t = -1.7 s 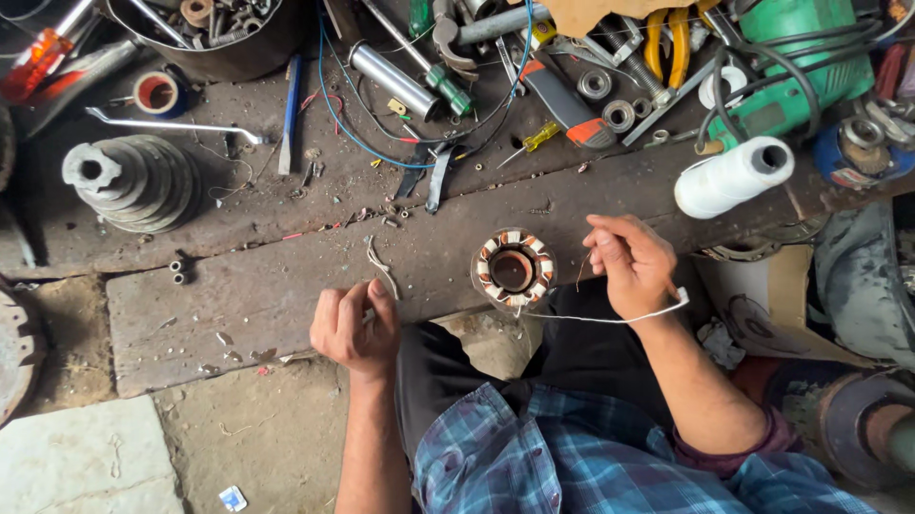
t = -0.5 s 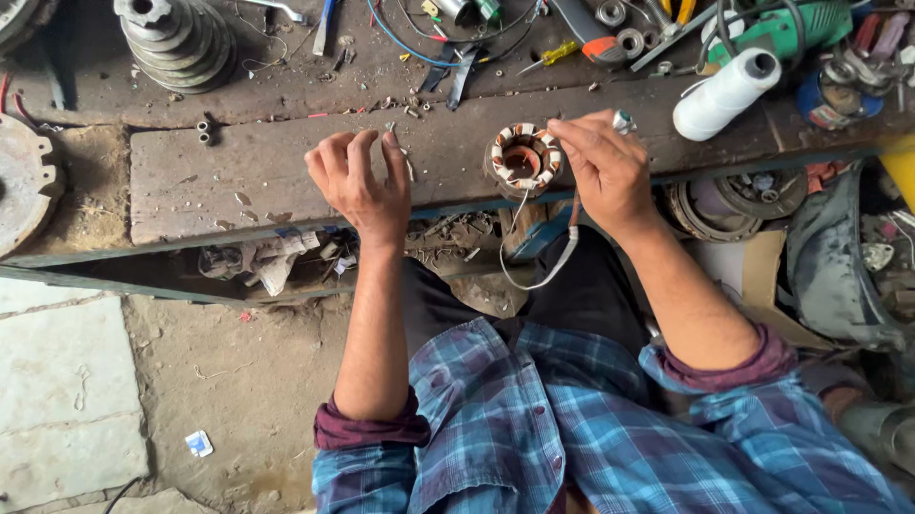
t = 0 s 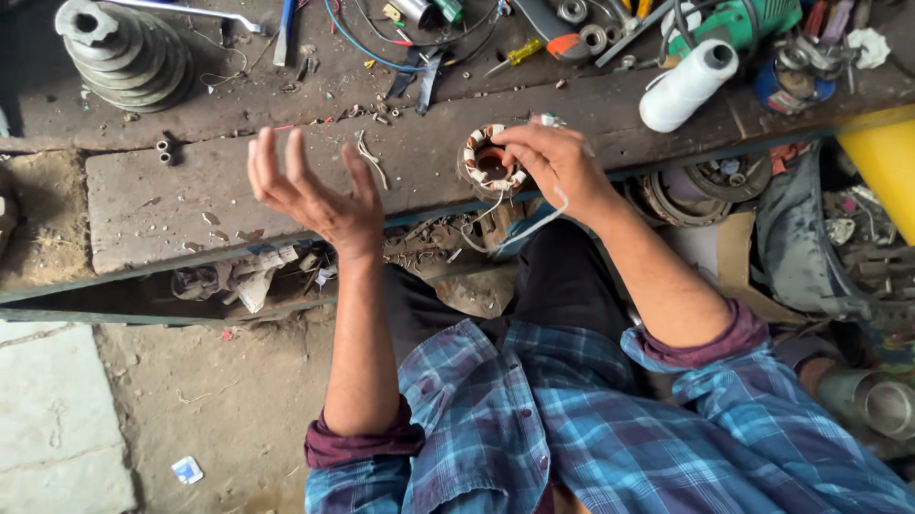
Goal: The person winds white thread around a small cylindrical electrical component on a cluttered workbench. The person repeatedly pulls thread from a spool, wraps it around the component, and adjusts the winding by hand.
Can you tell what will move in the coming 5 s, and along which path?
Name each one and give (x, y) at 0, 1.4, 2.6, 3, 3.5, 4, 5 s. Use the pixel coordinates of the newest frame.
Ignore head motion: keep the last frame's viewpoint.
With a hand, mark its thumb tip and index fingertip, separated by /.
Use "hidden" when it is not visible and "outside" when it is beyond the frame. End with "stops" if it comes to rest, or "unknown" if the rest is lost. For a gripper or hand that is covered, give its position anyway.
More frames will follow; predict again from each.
length of white thread: (523, 234) (550, 246) (542, 331) (571, 263) (587, 294) (569, 283) (558, 194)
thin copper wire needle: hidden hidden hidden hidden (607, 294) (567, 282) hidden
left hand: (339, 139)/(289, 124) (568, 280)/(567, 261) (536, 391)/(530, 378) (532, 290)/(514, 290) (531, 209)/(527, 200) (519, 214)/(522, 204) (530, 199)/(517, 169)
right hand: (516, 142)/(503, 134) (555, 136)/(557, 131) unknown

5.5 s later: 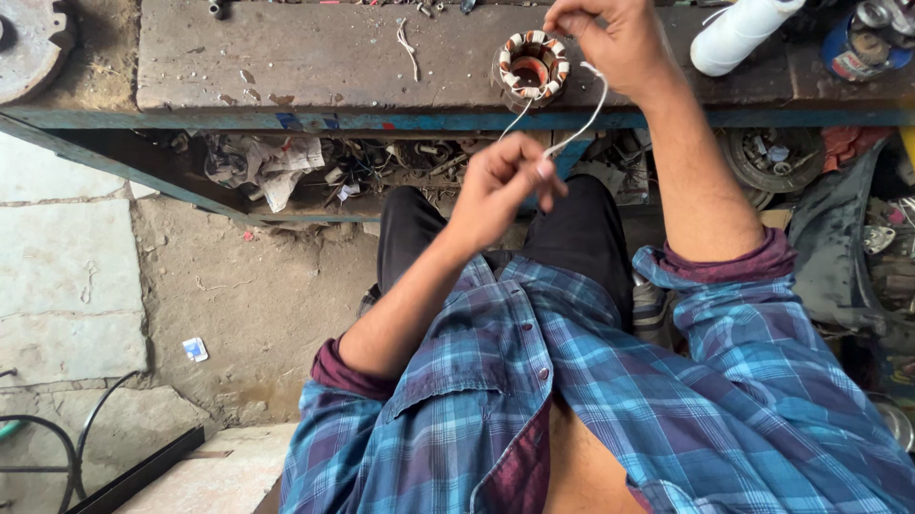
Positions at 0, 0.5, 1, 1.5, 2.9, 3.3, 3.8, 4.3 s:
length of white thread: (560, 146) (546, 176) (507, 118) (498, 162) (599, 202) (601, 217) (588, 177) (566, 149)
left hand: (546, 164)/(544, 173) (547, 199)/(549, 203) (517, 144)/(514, 148) (516, 88)/(534, 43) (530, 123)/(535, 103) (531, 127)/(539, 110) (536, 136)/(532, 82) (541, 126)/(519, 46)
right hand: (558, 15)/(550, 18) (539, 60)/(530, 49) (552, 101)/(563, 103) (570, 155)/(578, 154) (688, 340)/(700, 347) (672, 315)/(693, 318) (634, 238)/(601, 241) (616, 205)/(609, 236)

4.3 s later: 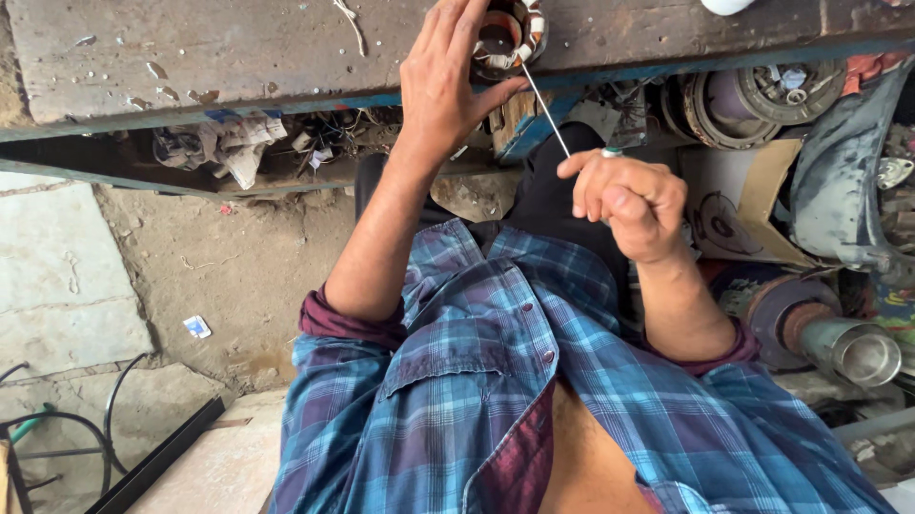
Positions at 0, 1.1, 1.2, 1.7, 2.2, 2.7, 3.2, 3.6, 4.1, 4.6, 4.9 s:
length of white thread: (550, 120) (590, 167) (588, 175) (549, 164) (424, 216) (518, 238) (498, 224) (492, 179) (485, 120) (483, 118) (482, 130)
thin copper wire needle: hidden hidden hidden hidden hidden hidden (545, 180) (544, 148) (543, 106) (542, 62) (554, 57)
left hand: (522, 85)/outside (558, 257)/(565, 217) (563, 259)/(561, 194) (422, 200)/(415, 198) (184, 184)/(207, 188) (538, 202)/(536, 193) (533, 186)/(532, 173) unknown
right hand: (613, 187)/(606, 218) (643, 211)/(625, 126) (619, 225)/(600, 137) (676, 140)/(653, 130) (549, 226)/(538, 198) (540, 211)/(531, 199) (564, 180)/(549, 177) (563, 175)/(551, 164) (588, 166)/(576, 164) (574, 144)/(564, 139) (550, 79)/(568, 48)

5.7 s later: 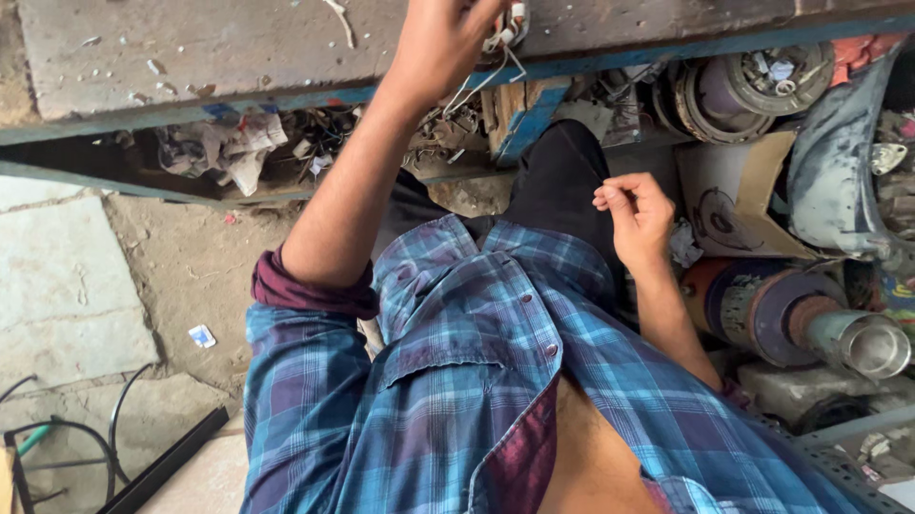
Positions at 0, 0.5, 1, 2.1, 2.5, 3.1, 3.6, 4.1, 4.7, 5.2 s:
length of white thread: (475, 89) (542, 94) (539, 92) (611, 131) (597, 153) (537, 120) (559, 101) (529, 95) (540, 113) (512, 105)
left hand: outside (493, 40)/(482, 32) unknown
right hand: (607, 184)/(608, 183) (644, 203)/(644, 202) (635, 201)/(636, 200) (749, 235)/(753, 236) (710, 271)/(728, 277) (554, 155)/(542, 140) (612, 148)/(593, 165) (589, 123)/(589, 158) (542, 176)/(518, 136) outside

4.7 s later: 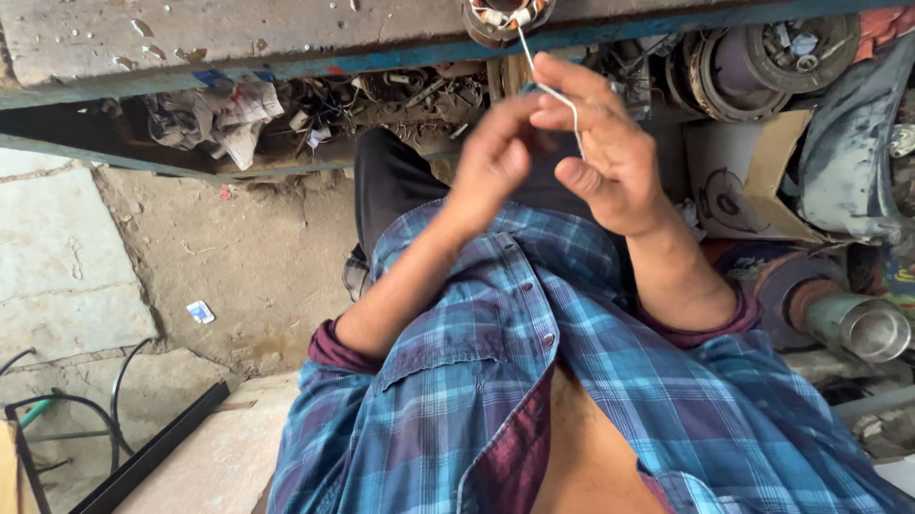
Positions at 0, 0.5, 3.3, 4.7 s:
length of white thread: (563, 100) (528, 88) (493, 67) (505, 54)
left hand: (539, 155)/(547, 107) (413, 180)/(397, 186) outside outside
right hand: (563, 171)/(537, 125) outside (565, 156)/(575, 137) (524, 191)/(521, 184)

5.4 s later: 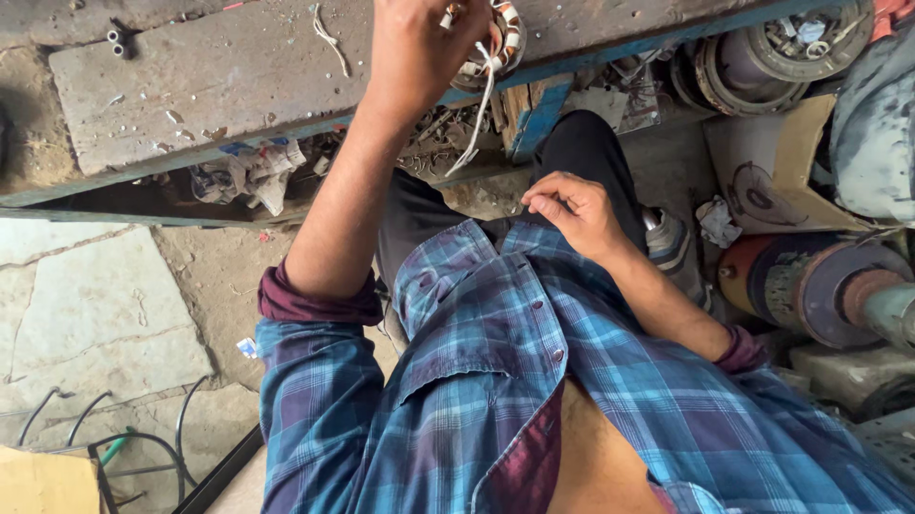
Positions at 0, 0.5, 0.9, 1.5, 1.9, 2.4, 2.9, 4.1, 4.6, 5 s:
length of white thread: (480, 114) (480, 84) (475, 84) (518, 84) (572, 116) (596, 148) (613, 145) (535, 129) (537, 134) (518, 128)
thin copper wire needle: hidden hidden hidden (592, 151) (693, 207) hidden hidden hidden hidden hidden
left hand: (485, 2)/(476, 10) (476, 4)/(467, 5) (482, 21)/(473, 18) unknown
right hand: (535, 202)/(530, 199) (523, 141)/(529, 113) (518, 102)/(517, 100) (693, 137)/(684, 139) (755, 176)/(752, 178) (768, 225)/(766, 227) (778, 231)/(776, 237) (553, 174)/(551, 171) (601, 186)/(600, 209) (592, 147)/(588, 189)

